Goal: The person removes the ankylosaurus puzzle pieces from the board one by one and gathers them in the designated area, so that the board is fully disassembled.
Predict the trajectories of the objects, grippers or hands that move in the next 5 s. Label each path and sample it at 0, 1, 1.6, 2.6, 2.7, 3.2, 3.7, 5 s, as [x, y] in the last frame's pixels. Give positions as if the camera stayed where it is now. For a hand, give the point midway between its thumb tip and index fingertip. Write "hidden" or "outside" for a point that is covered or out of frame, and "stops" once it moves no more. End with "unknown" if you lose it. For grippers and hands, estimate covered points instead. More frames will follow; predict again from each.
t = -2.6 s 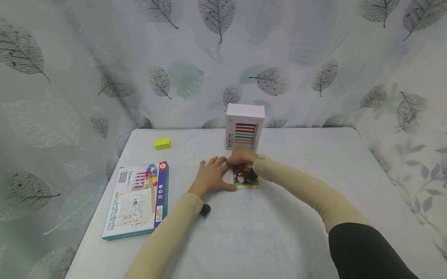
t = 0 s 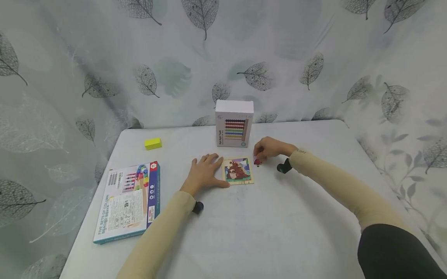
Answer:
red and lilac puzzle piece: [237, 163] [237, 163] [237, 163] [237, 163] [237, 163] [232, 161] [240, 139] [265, 160]
right hand: [258, 158] [258, 149] [237, 165] [233, 167] [233, 166] [233, 163] [240, 139] [268, 156]

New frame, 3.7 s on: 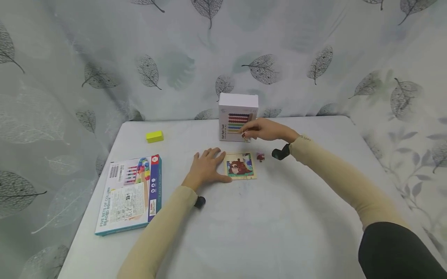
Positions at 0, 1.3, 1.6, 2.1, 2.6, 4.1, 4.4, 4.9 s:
red and lilac puzzle piece: [244, 134] [269, 157] stops
lilac and green puzzle piece: [247, 157] [247, 157] [247, 157] [247, 157] [247, 157] [247, 157] [246, 156] [265, 151]
right hand: [244, 134] [271, 153] [272, 153] [262, 154] [245, 160] [246, 162] [247, 160] [267, 148]

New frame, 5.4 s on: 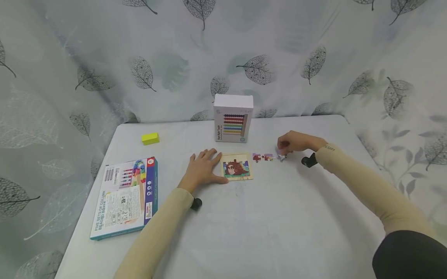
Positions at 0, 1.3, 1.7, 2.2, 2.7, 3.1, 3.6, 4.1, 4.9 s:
blue and brown puzzle piece: [228, 166] [228, 166] [228, 166] [228, 166] [228, 164] [244, 159] [258, 167] stops
right hand: [283, 153] [231, 166] [229, 168] [229, 168] [231, 164] [248, 158] [262, 166] [262, 167] [245, 162]

